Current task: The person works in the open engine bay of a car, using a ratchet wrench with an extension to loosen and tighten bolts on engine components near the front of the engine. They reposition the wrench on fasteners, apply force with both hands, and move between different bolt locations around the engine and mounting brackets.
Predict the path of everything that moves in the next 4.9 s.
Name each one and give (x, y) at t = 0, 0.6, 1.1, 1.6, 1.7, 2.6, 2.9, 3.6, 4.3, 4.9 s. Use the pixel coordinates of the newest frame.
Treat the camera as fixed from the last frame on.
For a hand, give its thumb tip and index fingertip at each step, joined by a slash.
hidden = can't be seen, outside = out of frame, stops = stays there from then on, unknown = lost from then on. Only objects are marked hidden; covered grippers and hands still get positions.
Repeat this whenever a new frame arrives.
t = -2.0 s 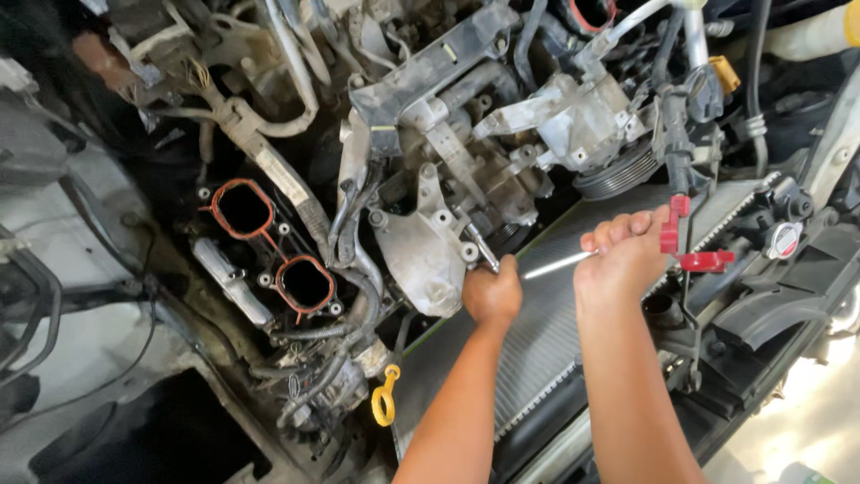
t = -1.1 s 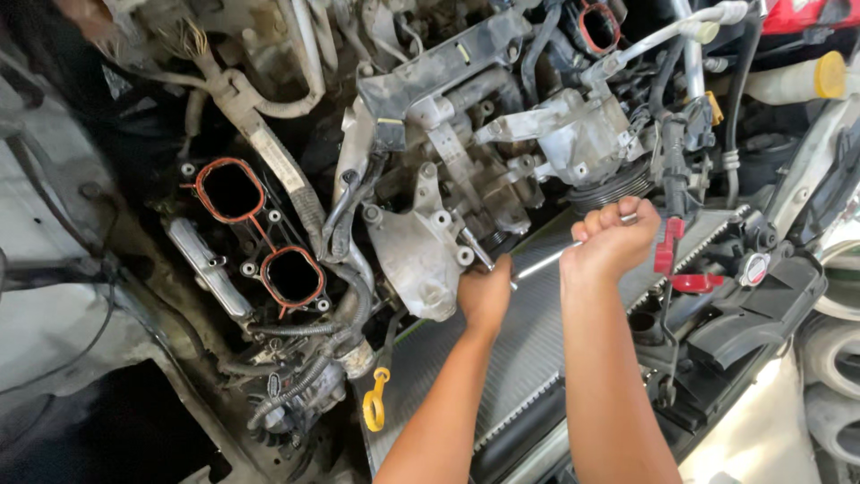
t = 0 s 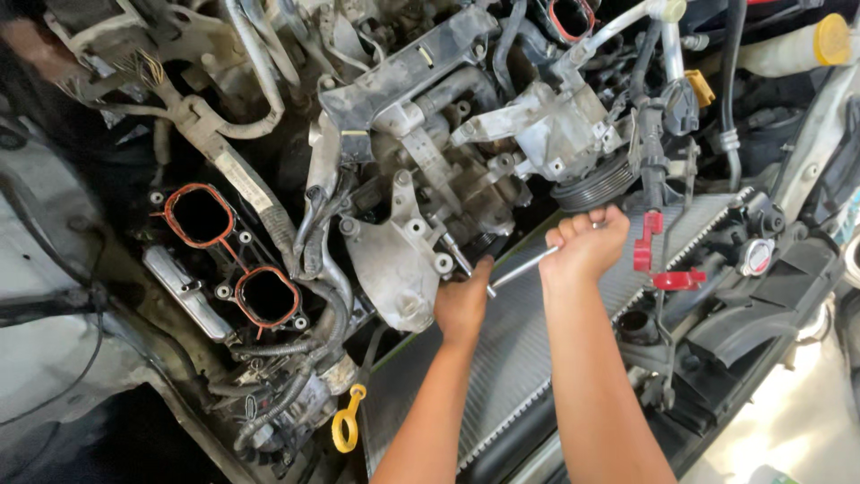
chrome socket wrench with extension: (521, 269) (529, 280) (543, 281) (519, 310) (529, 299) (511, 334) (499, 344) (455, 330) (456, 308) (466, 322)
left hand: (487, 260)/(474, 282) (486, 263)/(484, 286) (495, 260)/(486, 262) (504, 282)/(511, 282) (501, 285)/(508, 281) (467, 286)/(466, 311) (445, 307)/(445, 329) (414, 300)/(408, 319) (416, 297)/(412, 313) (429, 294)/(422, 300)
right hand: (613, 206)/(597, 222) (626, 229)/(613, 248) (645, 238)/(631, 253) (635, 271)/(600, 300) (597, 303)/(566, 337) (608, 346)/(594, 371) (602, 337)/(589, 364) (542, 294)/(536, 317) (536, 244)/(536, 268) (560, 267)/(550, 312)

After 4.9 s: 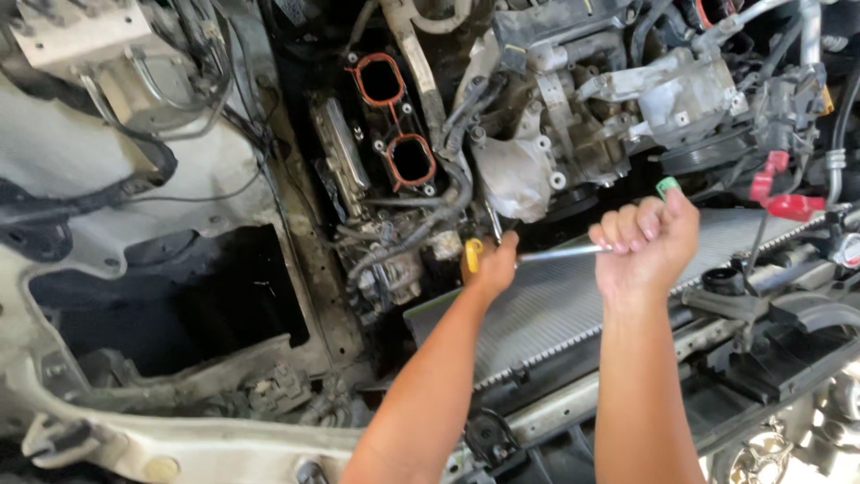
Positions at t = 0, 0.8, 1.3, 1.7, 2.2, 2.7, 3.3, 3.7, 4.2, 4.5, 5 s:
chrome socket wrench with extension: (552, 253) (544, 269) (557, 271) (560, 248) (554, 258) (550, 254) (536, 269) (507, 255) (551, 276) (568, 245) (556, 244)
left hand: (515, 229)/(499, 242) (538, 227)/(532, 232) (529, 212)/(512, 221) (520, 217)/(503, 243) (519, 213)/(518, 248) (514, 219)/(497, 232) (516, 230)/(515, 256) (521, 226)/(519, 251) (525, 231)/(535, 256) (528, 222)/(539, 238) (520, 237)/(514, 254)
right hand: (678, 192)/(653, 238) (625, 223)/(610, 254) (673, 244)/(643, 279) (678, 186)/(660, 208) (705, 217)/(660, 251) (698, 206)/(665, 239) (640, 247)/(610, 284) (492, 284)/(490, 299) (702, 283)/(643, 305) (706, 196)/(682, 217) (685, 188)/(661, 207)

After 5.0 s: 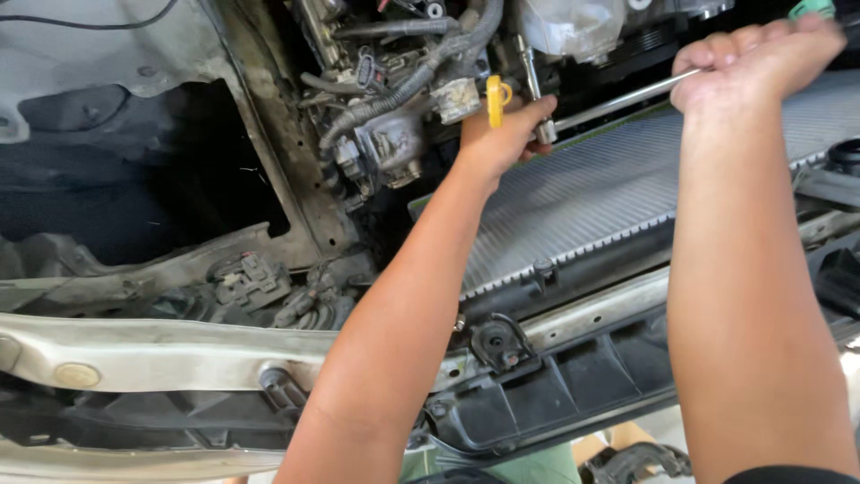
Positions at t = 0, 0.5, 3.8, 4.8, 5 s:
chrome socket wrench with extension: (605, 108) (560, 124) (576, 107) stops
left hand: (557, 95)/(546, 122) (543, 73)/(537, 101) (525, 88)/(514, 91) (521, 96)/(520, 108) (522, 111)/(516, 132)
right hand: (824, 8)/(777, 43) (736, 60)/(635, 115) (676, 43)/(653, 56) (616, 102)/(649, 79) (615, 108)/(653, 100)

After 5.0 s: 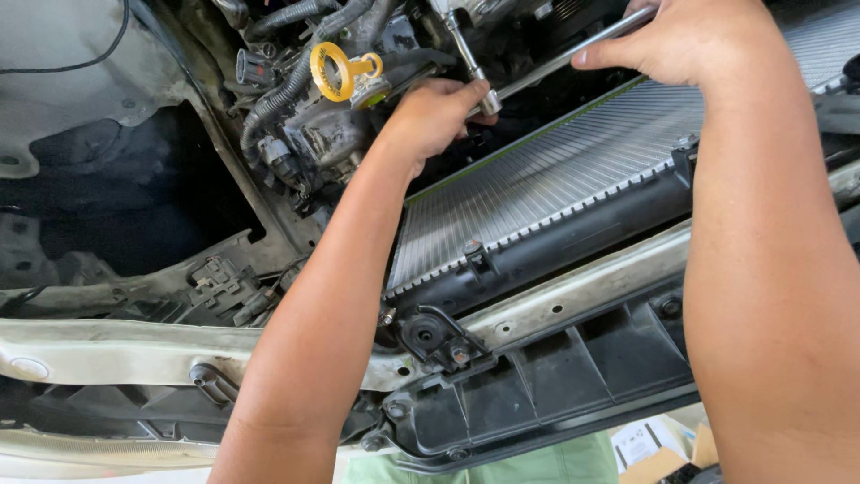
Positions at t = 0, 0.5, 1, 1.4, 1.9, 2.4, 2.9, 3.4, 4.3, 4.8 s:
chrome socket wrench with extension: (542, 71) (534, 86) (532, 81) (533, 77) (533, 83) (536, 84) (540, 70) (536, 73) (547, 77) (560, 77)
left hand: (486, 86)/(490, 110) (480, 78)/(467, 109) (479, 68)/(473, 102) (479, 68)/(470, 95) (470, 41)/(465, 102) (468, 36)/(464, 104) (460, 31)/(455, 84) (455, 26)/(443, 88) (487, 63)/(473, 106) (512, 65)/(494, 94)
right hand: (589, 65)/(640, 49) (562, 86)/(615, 62) (567, 79)/(612, 62) (574, 73)/(620, 38) (581, 78)/(643, 47) (577, 82)/(652, 38) outside/(620, 14) outside outside outside

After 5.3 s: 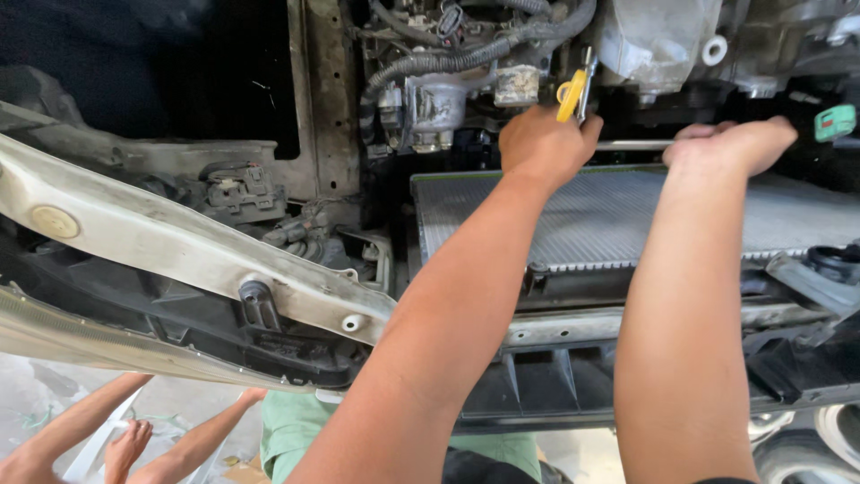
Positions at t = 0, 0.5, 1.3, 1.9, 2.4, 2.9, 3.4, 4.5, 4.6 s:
chrome socket wrench with extension: (621, 145) (607, 145) (636, 141) (623, 146) (641, 165) (639, 149) (644, 142) (605, 141) (599, 141)
left hand: (600, 119)/(573, 133) (586, 117)/(553, 126) (589, 103)/(559, 122) (591, 94)/(559, 112) (612, 119)/(577, 150) (613, 116)/(585, 128) (612, 121)/(589, 115) (611, 67)/(585, 115) (611, 70)/(581, 127)
right hand: (796, 109)/(754, 122) (754, 118)/(727, 118) outside/(808, 168) (854, 134)/(769, 175) outside/(814, 177) (806, 133)/(773, 143) (819, 135)/(782, 135) (772, 130)/(705, 172) (738, 137)/(684, 178)

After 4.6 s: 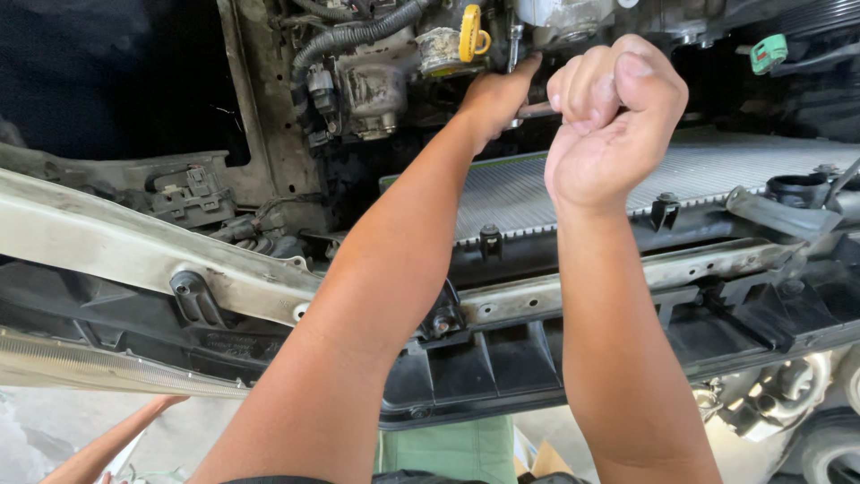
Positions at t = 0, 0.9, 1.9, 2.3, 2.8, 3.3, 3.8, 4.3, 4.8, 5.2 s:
chrome socket wrench with extension: (537, 110) (560, 107) (511, 118) (523, 88) (540, 98) (515, 96) (545, 105) (564, 110) (558, 104) (561, 101)
left hand: (544, 47)/(529, 109) (556, 60)/(551, 91) (549, 42)/(550, 87) (548, 40)/(557, 68) (572, 68)/(554, 83) (542, 51)/(528, 86) (542, 66)/(545, 99) (534, 63)/(497, 78) (535, 66)/(498, 99) (537, 53)/(510, 92)
right hand: (645, 66)/(611, 122) (702, 43)/(668, 92) (512, 120)/(515, 140) (464, 131)/(474, 144) (569, 90)/(562, 120) (414, 132)/(432, 143) (650, 79)/(618, 102) (730, 72)/(705, 105) (677, 66)/(662, 77) (676, 60)/(653, 70)

